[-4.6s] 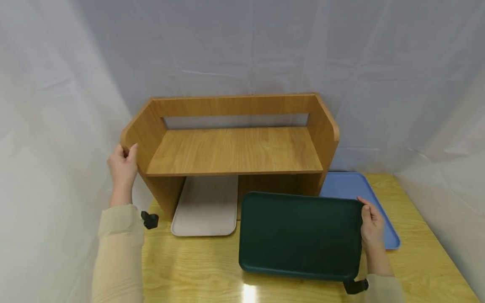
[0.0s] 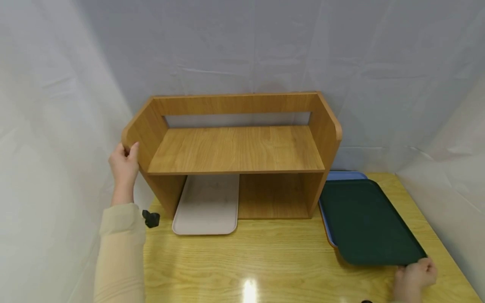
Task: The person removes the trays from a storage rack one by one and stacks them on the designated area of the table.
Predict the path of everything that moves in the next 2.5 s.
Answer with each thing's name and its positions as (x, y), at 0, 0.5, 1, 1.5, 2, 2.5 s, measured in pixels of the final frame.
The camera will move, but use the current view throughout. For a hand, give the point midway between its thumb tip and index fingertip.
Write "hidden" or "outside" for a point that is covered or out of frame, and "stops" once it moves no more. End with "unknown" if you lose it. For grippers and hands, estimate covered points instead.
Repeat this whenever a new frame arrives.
dark green plastic tray: (366, 221) (365, 219) (362, 214) (359, 209) (358, 208) hidden

